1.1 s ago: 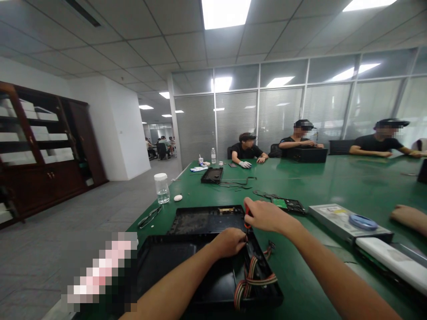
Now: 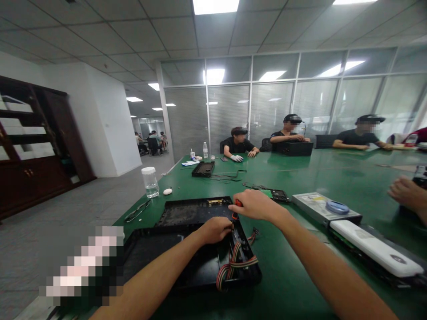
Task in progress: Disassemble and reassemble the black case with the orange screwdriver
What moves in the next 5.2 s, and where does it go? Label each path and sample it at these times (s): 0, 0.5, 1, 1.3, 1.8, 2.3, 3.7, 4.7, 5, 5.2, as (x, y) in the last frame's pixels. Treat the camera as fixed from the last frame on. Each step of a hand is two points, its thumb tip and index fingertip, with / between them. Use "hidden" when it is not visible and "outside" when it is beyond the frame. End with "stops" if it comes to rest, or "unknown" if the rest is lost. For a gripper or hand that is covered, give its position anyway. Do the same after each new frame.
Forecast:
orange-handled screwdriver: (235, 214) (280, 200) (273, 225) outside (252, 286) hidden (262, 222) stops
black case half with ribbon cables: (185, 261) (185, 261) (185, 261) (182, 260) (192, 255) hidden (190, 215) stops
black case panel with small gold board: (196, 213) (196, 213) (196, 213) (196, 213) (197, 205) (187, 225) (188, 261) stops
left hand: (231, 232)/(233, 232) (225, 230)/(226, 231) (212, 236)/(210, 237) (205, 221)/(207, 215) (203, 219)/(201, 216) (192, 262)/(187, 257) (237, 243)/(239, 244) (232, 246)/(241, 243) (234, 242)/(238, 243) (235, 245)/(235, 241)
right hand: (233, 206)/(240, 206) (281, 199)/(277, 205) (258, 223)/(262, 227) (262, 315)/(246, 297) (268, 287)/(259, 277) (242, 232)/(230, 218) (257, 225)/(252, 216) (258, 223)/(254, 222) (257, 224)/(254, 226) (257, 224)/(254, 226)

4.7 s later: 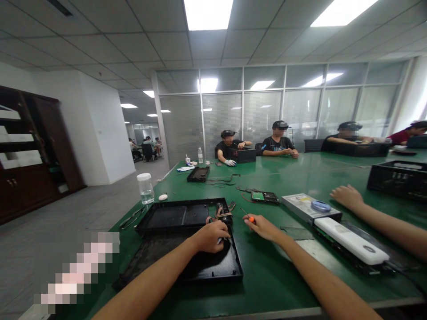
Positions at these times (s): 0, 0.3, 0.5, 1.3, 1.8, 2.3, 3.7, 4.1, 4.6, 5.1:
orange-handled screwdriver: (251, 220) (250, 219) (249, 220) (250, 220) (251, 220) (250, 220) (250, 219) (250, 220) (247, 208) (252, 216)
left hand: (223, 243)/(232, 239) (225, 239)/(229, 240) (226, 242)/(226, 239) (223, 242)/(226, 242) (223, 244)/(226, 238) (222, 241)/(217, 239) (226, 233)/(227, 235) (226, 235)/(226, 238) (227, 233)/(228, 235) (227, 237)/(227, 240)
right hand: (246, 221)/(243, 221) (245, 222)/(243, 224) (246, 222)/(243, 225) (246, 223)/(248, 230) (248, 223)/(250, 229) (247, 224)/(249, 230) (246, 222)/(248, 228) (246, 222)/(252, 232) (252, 218)/(249, 211) (262, 202)/(258, 207)

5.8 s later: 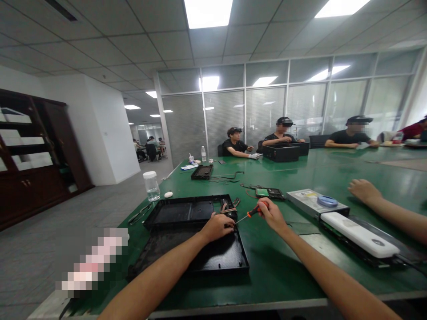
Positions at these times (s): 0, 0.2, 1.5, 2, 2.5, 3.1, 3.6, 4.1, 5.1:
orange-handled screwdriver: (250, 214) (248, 216) (236, 207) (235, 210) (238, 210) (251, 204) (261, 193) (235, 252) hidden
left hand: (233, 231)/(235, 227) (233, 231)/(235, 229) (233, 232)/(234, 226) (233, 231)/(234, 225) (233, 231)/(234, 226) (229, 228)/(231, 227) (231, 240)/(231, 239) (206, 214)/(207, 213) (203, 244)/(202, 239)
right hand: (259, 204)/(257, 206) (257, 206)/(256, 208) (233, 192)/(241, 198) (231, 199)/(237, 201) (235, 199)/(242, 202) (262, 193)/(260, 201) (263, 193)/(261, 196) (235, 256)/(232, 253) unknown

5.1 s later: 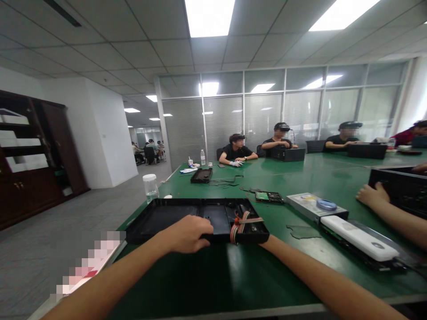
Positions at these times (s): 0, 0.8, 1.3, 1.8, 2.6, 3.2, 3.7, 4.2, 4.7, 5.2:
orange-handled screwdriver: hidden (247, 214) (242, 219) (240, 220) (242, 218) (249, 214) (250, 214) (250, 208) (250, 217) (251, 218)
black case half with ribbon cables: (199, 221) (192, 250) (194, 255) stops
left hand: (209, 245)/(208, 240) (206, 276)/(200, 270) (206, 228)/(210, 221) (214, 229)/(215, 231) (233, 231)/(237, 231) stops

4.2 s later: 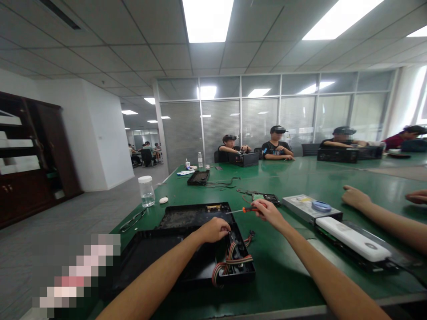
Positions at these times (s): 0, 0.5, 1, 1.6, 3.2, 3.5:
orange-handled screwdriver: (244, 210) (244, 219) (245, 220) (238, 218) (262, 200) (246, 278)
left hand: (227, 233)/(231, 234) (228, 232)/(231, 233) (228, 232)/(232, 233) (227, 232)/(231, 233) (205, 235)/(205, 236) (202, 231)/(201, 232)
right hand: (254, 207)/(251, 208) (252, 210)/(253, 214) (252, 210)/(253, 215) (239, 210)/(241, 212) (249, 208)/(252, 213) (244, 270)/(243, 274)

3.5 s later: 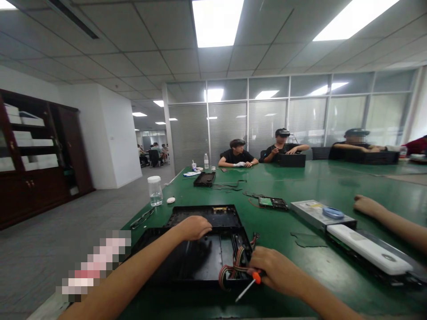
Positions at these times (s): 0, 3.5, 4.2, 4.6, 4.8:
orange-handled screwdriver: (255, 279) (267, 296) (252, 227) (263, 213) (250, 225)
black case half with ribbon cables: (194, 258) (202, 263) (200, 216) stops
black case panel with small gold board: (204, 218) (202, 217) (204, 253) stops
left hand: (210, 230)/(210, 231) (207, 227)/(208, 225) (206, 280)/(208, 280) (220, 255)/(218, 244) (211, 237)/(211, 225)
right hand: (253, 271)/(251, 275) (278, 293)/(265, 291) (258, 226)/(248, 219) (260, 216)/(260, 220) (247, 228)/(252, 234)

